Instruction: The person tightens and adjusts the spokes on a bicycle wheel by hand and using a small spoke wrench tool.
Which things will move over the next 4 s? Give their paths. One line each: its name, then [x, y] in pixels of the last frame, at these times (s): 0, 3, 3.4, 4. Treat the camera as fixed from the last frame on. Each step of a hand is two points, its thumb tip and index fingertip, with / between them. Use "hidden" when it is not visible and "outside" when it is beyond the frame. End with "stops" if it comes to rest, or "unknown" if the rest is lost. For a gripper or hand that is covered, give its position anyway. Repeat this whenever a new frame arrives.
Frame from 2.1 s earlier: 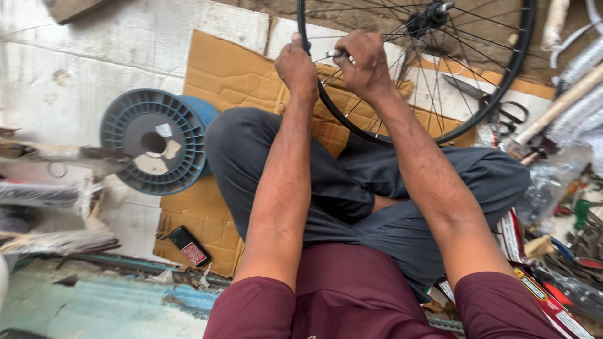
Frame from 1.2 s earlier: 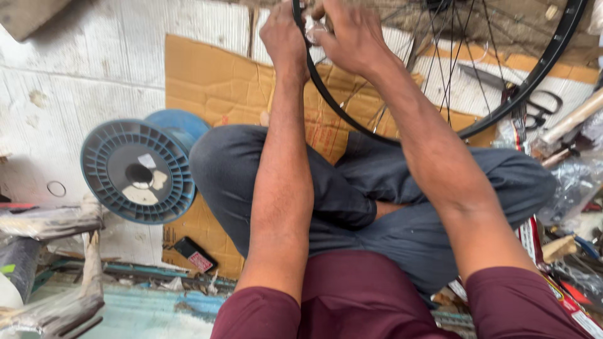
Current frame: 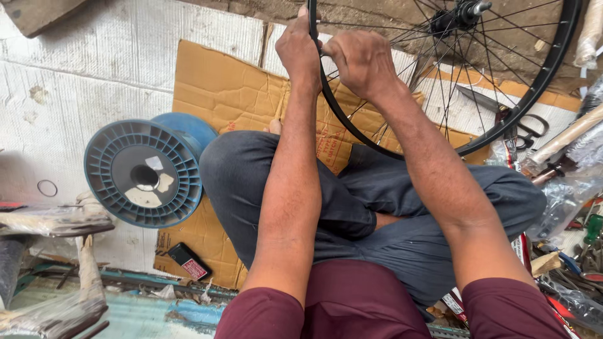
black spoked bicycle wheel: [447, 24] [451, 69] [454, 61] [449, 60]
left hand: [302, 13]/[317, 21] [298, 26]/[313, 40] [297, 22]/[313, 40] [298, 19]/[316, 33]
right hand: [326, 45]/[339, 54] [332, 61]/[342, 58] [327, 47]/[334, 41] [331, 45]/[326, 39]

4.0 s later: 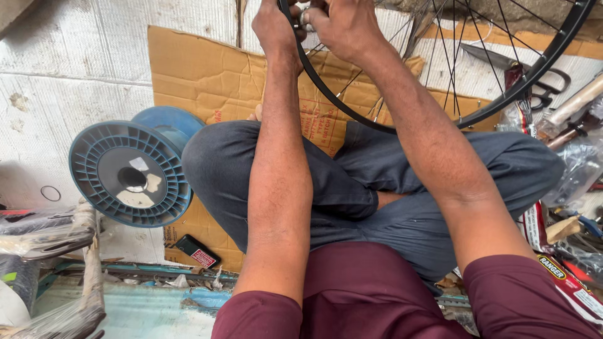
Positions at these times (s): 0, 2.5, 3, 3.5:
black spoked bicycle wheel: [443, 19] [448, 50] [435, 49] [422, 48]
small round metal spoke wrench: [305, 19] hidden hidden [317, 31]
left hand: outside/[294, 3] [252, 33]/[258, 31] unknown
right hand: [309, 16]/[303, 10] [309, 26]/[319, 27] unknown

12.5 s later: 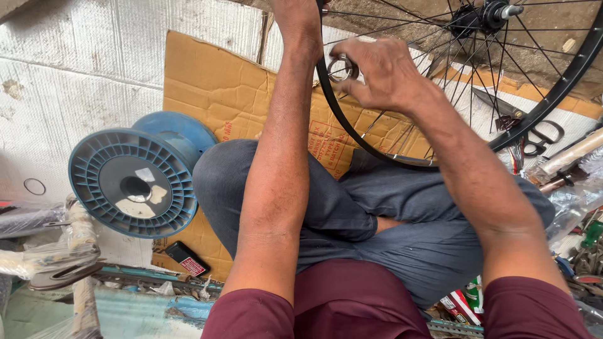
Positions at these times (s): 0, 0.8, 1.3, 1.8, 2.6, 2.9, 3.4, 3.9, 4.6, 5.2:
right hand: [338, 78]/[338, 51] [345, 84]/[338, 61] [342, 85]/[344, 63] [334, 72]/[340, 63] [336, 64]/[343, 58] [344, 86]/[342, 54] [346, 88]/[347, 61] [344, 84]/[337, 58] [354, 66]/[354, 64] [341, 74]/[346, 64]

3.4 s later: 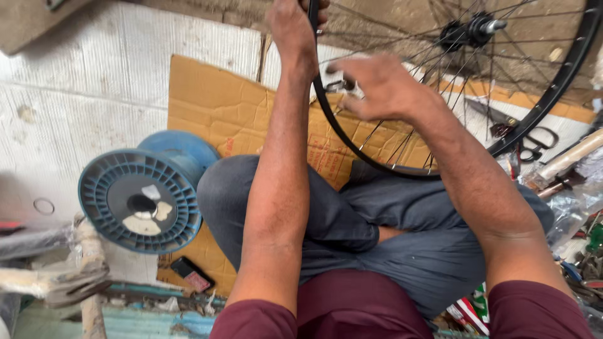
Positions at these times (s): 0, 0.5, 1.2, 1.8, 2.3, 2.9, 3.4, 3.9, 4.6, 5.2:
small round metal spoke wrench: [342, 85] [337, 85] [341, 82] [337, 85] [335, 89] [338, 86] [336, 90] [333, 89] [339, 83] [362, 29]
right hand: [339, 103]/[340, 77] [338, 99]/[330, 75] [346, 82]/[346, 80] [334, 90]/[339, 80] [339, 97]/[339, 81] [332, 75]/[335, 65] [338, 93]/[339, 83] [334, 97]/[331, 75] [343, 94]/[338, 84] [358, 53]/[364, 44]

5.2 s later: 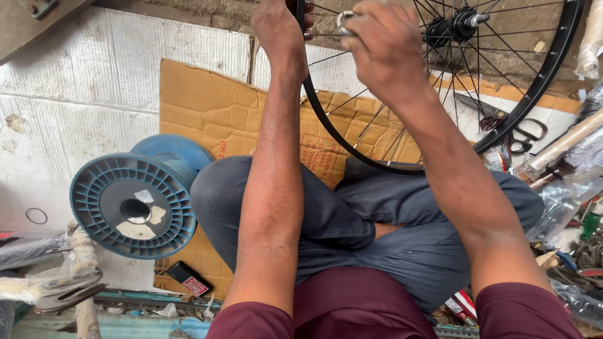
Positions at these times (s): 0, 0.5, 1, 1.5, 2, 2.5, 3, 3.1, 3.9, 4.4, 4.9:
small round metal spoke wrench: [347, 23] [320, 51] [317, 45] [322, 56] [319, 57] [312, 55] [310, 40] [314, 50] [316, 50] [315, 53] [312, 55]
left hand: outside/[299, 1] outside/[300, 1] outside/[299, 0] outside/[303, 3] outside outside outside outside outside outside outside
right hand: [345, 47]/[349, 38] [317, 60]/[320, 50] [315, 35]/[316, 32] [316, 56]/[316, 49] [310, 61]/[313, 48] [305, 52]/[312, 35] [324, 44]/[324, 50] [316, 54]/[317, 45] [312, 52]/[320, 48] [313, 37]/[327, 47] [311, 44]/[317, 40]

